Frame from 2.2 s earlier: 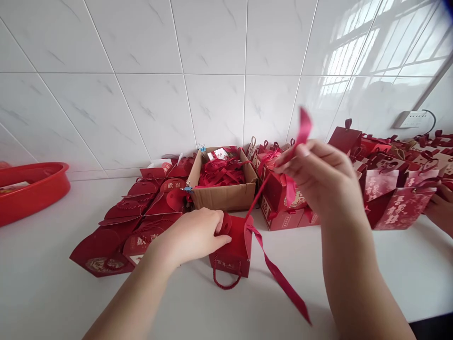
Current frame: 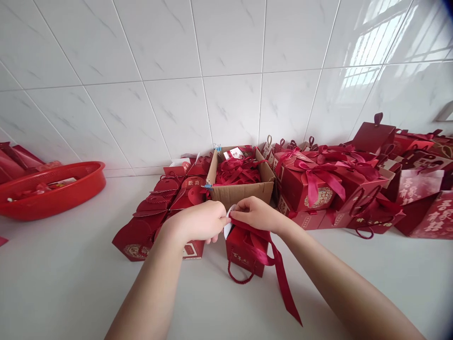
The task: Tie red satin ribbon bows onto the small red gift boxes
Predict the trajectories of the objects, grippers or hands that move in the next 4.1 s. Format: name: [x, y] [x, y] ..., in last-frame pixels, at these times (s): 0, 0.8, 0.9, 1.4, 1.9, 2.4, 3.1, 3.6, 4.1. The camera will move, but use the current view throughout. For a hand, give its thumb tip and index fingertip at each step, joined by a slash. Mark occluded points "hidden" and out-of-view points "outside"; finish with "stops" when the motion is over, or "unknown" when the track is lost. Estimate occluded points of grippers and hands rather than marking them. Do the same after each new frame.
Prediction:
red satin ribbon: [263, 251] [262, 250] [263, 250] [250, 225] [236, 217] [234, 216] [231, 219] [233, 217] [231, 215]
left hand: [233, 218]/[218, 236] [228, 217]/[222, 223] [227, 218]/[220, 223] [193, 162]/[197, 163] [148, 151]/[151, 154] [186, 164]/[186, 160] [184, 168]/[180, 164] [184, 161]/[179, 157] [183, 165]/[178, 145]
right hand: [233, 216]/[241, 223] [235, 216]/[240, 223] [235, 216]/[240, 224] [273, 222]/[269, 222] [276, 225]/[283, 218] [272, 199]/[276, 197] [294, 195]/[280, 198] [295, 186]/[288, 182] [310, 159]/[309, 168]

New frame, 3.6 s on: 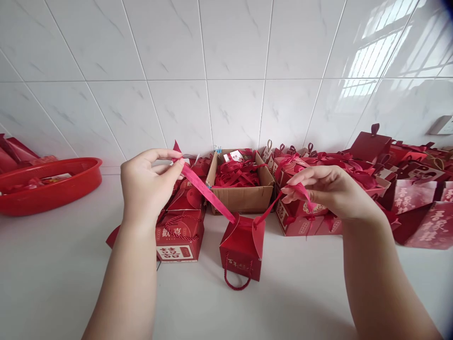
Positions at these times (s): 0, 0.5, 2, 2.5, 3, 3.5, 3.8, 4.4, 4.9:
red satin ribbon: [234, 220] [233, 218] [236, 214] [251, 174] [256, 172] [244, 171] [246, 176] [251, 185] [251, 177]
left hand: [187, 162]/[182, 157] [187, 166]/[182, 146] [217, 157]/[214, 152] [254, 164]/[235, 140] [253, 166]/[225, 131] [251, 164]/[242, 152] [250, 167]/[253, 165] [246, 175]/[249, 192] [251, 182]/[247, 195]
right hand: [296, 192]/[290, 187] [311, 165]/[311, 174] [291, 149]/[289, 153] [263, 154]/[258, 154] [267, 158]/[258, 178] [253, 158]/[249, 175] [256, 157]/[253, 167] [261, 179]/[260, 184] [262, 174]/[256, 175]

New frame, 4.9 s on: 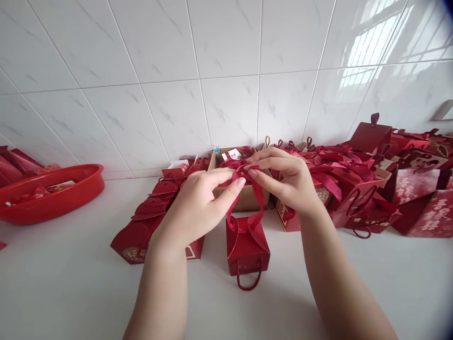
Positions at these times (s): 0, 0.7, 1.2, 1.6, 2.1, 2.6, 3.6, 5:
small red gift box with rope handle: [247, 246] [249, 263] [249, 257] [246, 268] [248, 273] [259, 271] [254, 268] [261, 270]
red satin ribbon: [244, 178] [250, 212] [247, 231] [247, 247] [248, 250] [260, 257] [253, 247] [261, 252]
left hand: [244, 182]/[241, 195] [186, 224]/[186, 203] [149, 258]/[152, 233] [147, 293]/[152, 265] [230, 295]/[221, 253] [246, 255]/[246, 223] [244, 251]/[235, 231] [228, 242]/[215, 261]
right hand: [254, 174]/[248, 175] [308, 208]/[313, 221] [327, 227]/[333, 238] [340, 232]/[339, 237] [286, 247]/[275, 241] [271, 277]/[265, 257] [275, 255]/[291, 263] [296, 258]/[301, 269]

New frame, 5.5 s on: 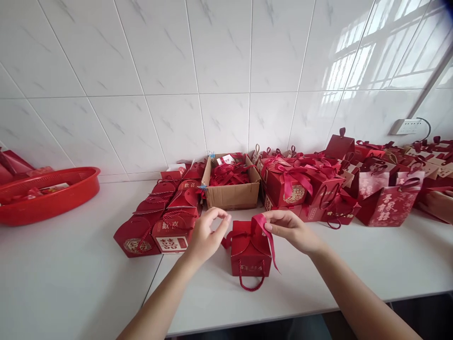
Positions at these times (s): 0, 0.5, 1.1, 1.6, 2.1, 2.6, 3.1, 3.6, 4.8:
red satin ribbon: [256, 230] [257, 235] [252, 232] [243, 230] [251, 226] [251, 227] [250, 227] [246, 223] [249, 230]
left hand: [230, 218]/[230, 223] [259, 217]/[257, 217] [241, 231]/[230, 241] [248, 222]/[246, 234] [254, 228]/[248, 227] [253, 235]/[250, 228] [249, 234]/[249, 233] [240, 220]/[245, 220] [241, 227]/[244, 228]
right hand: [266, 227]/[258, 225] [254, 227]/[254, 226] [259, 230]/[261, 240] [255, 235]/[252, 240] [252, 232]/[259, 246] [253, 229]/[259, 224] [252, 234]/[247, 230] [248, 220]/[246, 224] [258, 215]/[256, 213]

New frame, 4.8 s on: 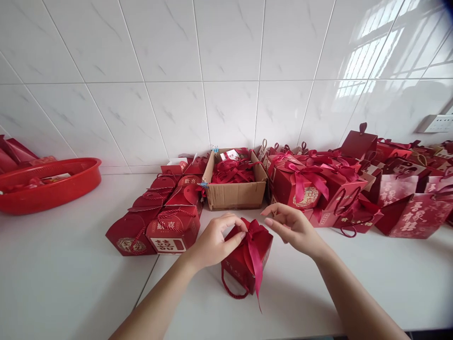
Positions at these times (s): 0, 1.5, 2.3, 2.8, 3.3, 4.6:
red satin ribbon: [253, 237] [253, 250] stops
left hand: [243, 233]/[247, 235] [241, 225]/[247, 228] [243, 231]/[244, 236] [242, 237]/[240, 238] [240, 238]/[242, 240] [244, 239]/[249, 245]
right hand: [264, 220]/[261, 217] [260, 238]/[242, 250] [258, 236]/[244, 251] [258, 237]/[244, 252] [259, 237]/[244, 254] [258, 239]/[245, 259]

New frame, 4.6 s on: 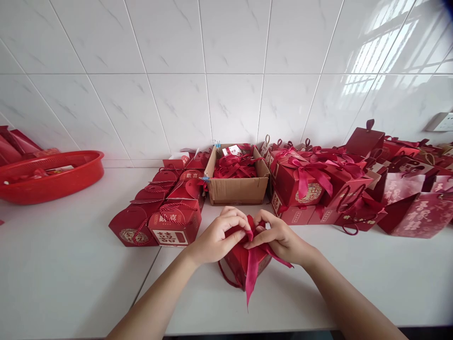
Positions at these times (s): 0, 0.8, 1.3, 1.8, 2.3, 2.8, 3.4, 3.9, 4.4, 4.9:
red satin ribbon: [253, 246] [253, 244] [252, 242] [254, 242] [254, 238] [254, 236] [255, 233] [255, 234] stops
left hand: [245, 232]/[249, 239] [243, 234]/[246, 239] [234, 235]/[237, 240] [244, 230]/[236, 235] [250, 231]/[238, 239] [255, 228]/[233, 237] [258, 238]/[247, 236] [256, 233]/[230, 237] [256, 240]/[233, 241] [254, 238]/[246, 237]
right hand: [259, 233]/[246, 252] [260, 232]/[244, 250] [259, 232]/[245, 251] [262, 231]/[249, 250] [259, 226]/[256, 220] [260, 221]/[261, 221] [263, 218]/[265, 219] [263, 217]/[266, 219] [261, 219]/[265, 220] [272, 217]/[266, 225]

